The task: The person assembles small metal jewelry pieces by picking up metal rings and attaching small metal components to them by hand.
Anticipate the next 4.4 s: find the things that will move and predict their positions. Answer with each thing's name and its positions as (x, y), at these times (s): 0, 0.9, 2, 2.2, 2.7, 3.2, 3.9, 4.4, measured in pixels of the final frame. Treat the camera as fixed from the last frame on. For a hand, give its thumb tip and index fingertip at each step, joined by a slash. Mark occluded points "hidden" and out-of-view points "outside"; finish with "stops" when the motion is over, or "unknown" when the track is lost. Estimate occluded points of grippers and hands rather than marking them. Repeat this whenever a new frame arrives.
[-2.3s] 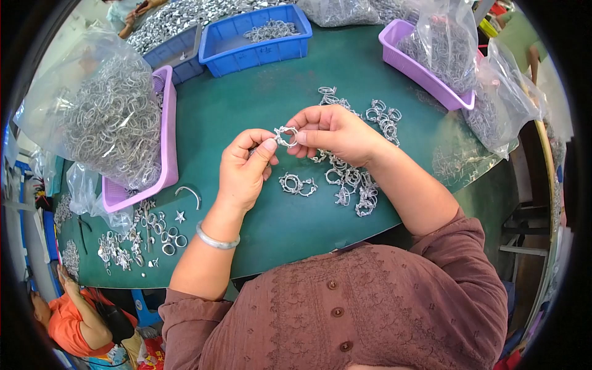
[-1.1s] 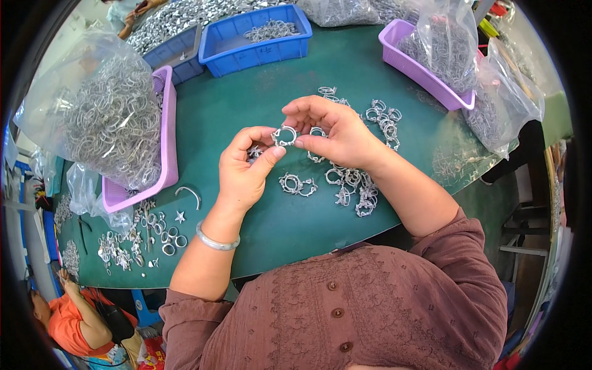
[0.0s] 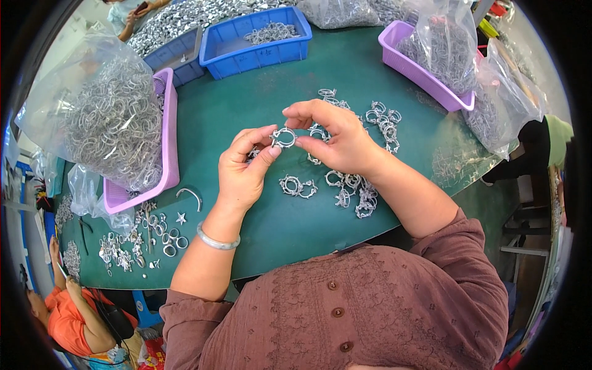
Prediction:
silver ornamented ring: (284, 139) (281, 140) (287, 122) (290, 120) (289, 134) (287, 142) (277, 151) hidden
small bunch of silver rings: (253, 154) (269, 171) (269, 170) (270, 157) (271, 158) (271, 162) (266, 154) hidden
left hand: (278, 151)/(275, 130) (275, 147)/(281, 130) (267, 139)/(279, 135) (286, 159)/(270, 116) (285, 158)/(232, 112) (291, 163)/(225, 113) (284, 153)/(285, 136) unknown
right hand: (301, 140)/(289, 111) (296, 146)/(289, 116) (301, 117)/(291, 123) (303, 114)/(291, 119) (301, 124)/(290, 131) (296, 133)/(288, 143) (296, 156)/(292, 165) (294, 157)/(289, 153)

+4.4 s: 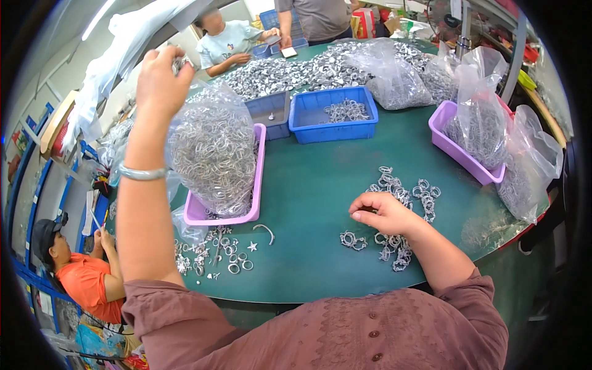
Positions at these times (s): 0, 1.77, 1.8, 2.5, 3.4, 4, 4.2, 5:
silver ornamented ring: (348, 239) (348, 210) (348, 210) (349, 207) (349, 209) (351, 204) stops
left hand: (184, 60)/(175, 50) (345, 221)/(344, 209) (345, 222)/(344, 211) (344, 213)/(345, 202) (349, 218)/(346, 202) (346, 211)/(346, 202) (345, 211)/(346, 204) (338, 206)/(346, 206)
right hand: (356, 215)/(353, 212) (355, 211)/(349, 205) (355, 209)/(349, 204) (357, 212)/(351, 208) (356, 214)/(350, 207) (359, 203)/(352, 203) stops

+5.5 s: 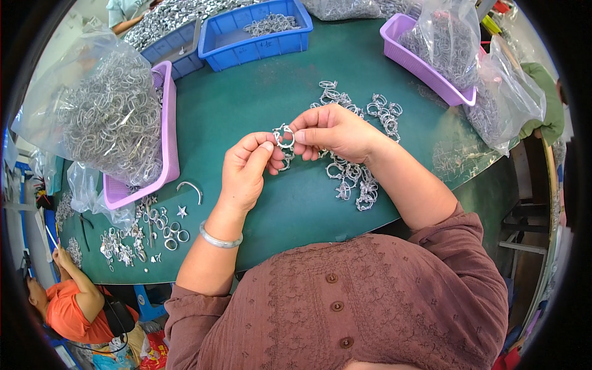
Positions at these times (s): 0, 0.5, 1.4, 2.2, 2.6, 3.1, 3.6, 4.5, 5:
silver ornamented ring: (284, 137) (281, 140) (277, 136) (248, 154) (253, 153) (260, 152) (261, 154) (261, 153) hidden
silver ornamented ring: (286, 161) (286, 161) (286, 161) (286, 161) (285, 161) (279, 141) stops
left hand: (267, 142)/(278, 139) (287, 153)/(279, 125) (275, 148)/(271, 126) (246, 134)/(252, 127) (285, 174)/(272, 159) (280, 155)/(275, 135) (285, 154)/(273, 124) (277, 153)/(276, 134) (272, 146)/(278, 129)
right hand: (296, 134)/(288, 137) (296, 146)/(290, 139) (293, 145)/(291, 127) (298, 164)/(285, 149) (298, 157)/(290, 151) (294, 148)/(284, 126) (290, 149)/(284, 124) (292, 140)/(288, 131) (293, 143)/(293, 133)

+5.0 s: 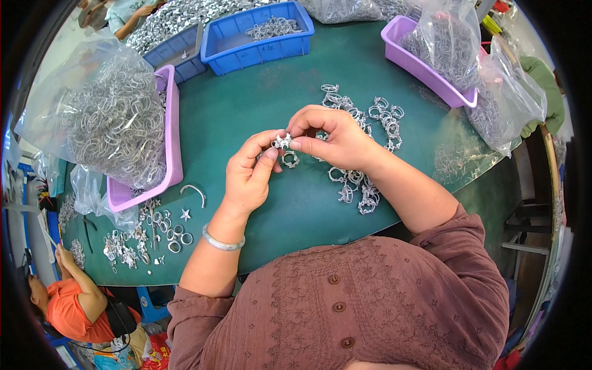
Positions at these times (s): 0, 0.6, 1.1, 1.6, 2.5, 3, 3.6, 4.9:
silver ornamented ring: hidden hidden hidden (263, 159) (277, 162) (276, 162) (276, 163) (261, 156)
left hand: (274, 150)/(281, 133) (275, 146)/(280, 130) (275, 146)/(279, 135) (286, 152)/(278, 136) (273, 145)/(277, 127) (270, 144)/(277, 126) (273, 146)/(277, 126) (285, 156)/(278, 136)
right hand: (295, 146)/(295, 136) (295, 141)/(294, 136) (297, 147)/(293, 138) (298, 149)/(296, 141) (295, 146)/(293, 130) (295, 146)/(292, 130) (295, 145)/(290, 132) (300, 145)/(294, 124)

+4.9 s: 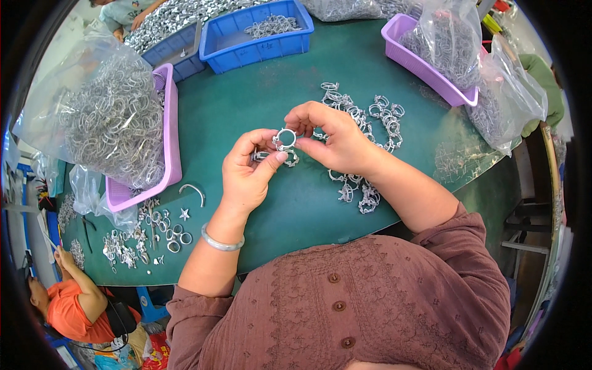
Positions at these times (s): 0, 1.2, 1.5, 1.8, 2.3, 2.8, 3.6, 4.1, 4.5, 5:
silver ornamented ring: (260, 155) (262, 166) (262, 158) (261, 158) (259, 158) (256, 158) hidden hidden (269, 169) (267, 169)
silver double-band ring: (291, 159) (288, 139) (287, 136) (288, 137) (288, 136) (282, 138) (285, 139) (285, 139) (283, 140) (283, 144)
left hand: (284, 155)/(277, 135) (263, 142)/(266, 137) (284, 151)/(283, 144) (280, 149)/(284, 143) (277, 147)/(285, 143) (276, 149)/(278, 140) (273, 146)/(281, 140) (272, 145)/(281, 140) (268, 142)/(279, 143) (266, 140)/(279, 150)
right hand: (300, 144)/(293, 122) (301, 151)/(290, 138) (300, 148)/(288, 122) (299, 148)/(287, 114) (297, 150)/(290, 114) (299, 147)/(286, 119) (302, 128)/(290, 125) unknown

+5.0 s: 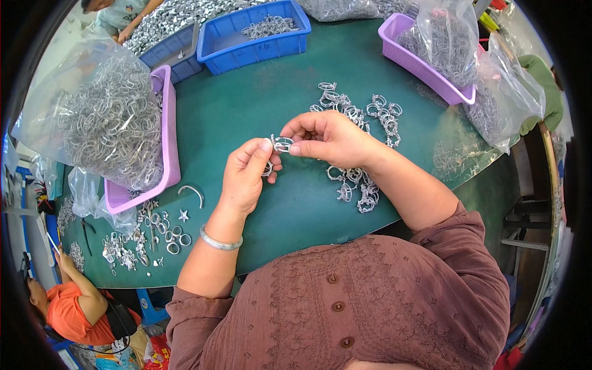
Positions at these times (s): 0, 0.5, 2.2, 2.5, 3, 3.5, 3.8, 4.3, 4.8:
silver ornamented ring: (266, 169) (258, 161) hidden hidden hidden hidden hidden hidden (266, 144)
silver ornamented ring: hidden hidden hidden (281, 159) (288, 160) (281, 150) (286, 151) (287, 149) (297, 128)
silver double-band ring: (282, 144) (352, 60) hidden hidden hidden hidden hidden hidden hidden
left hand: (265, 140)/(278, 150) (253, 145)/(263, 139) (286, 149)/(285, 132) (277, 149)/(279, 136) (288, 148)/(289, 136) (292, 149)/(288, 133) (290, 149)/(287, 132) (288, 151)/(283, 126) (281, 149)/(255, 97)
right hand: (293, 152)/(284, 140) (363, 74)/(356, 61) (291, 168)/(274, 150) (291, 168)/(270, 144) (297, 168)/(283, 140) (299, 167)/(282, 136) (299, 165)/(285, 135) (299, 163)/(286, 143) (299, 146)/(291, 103)

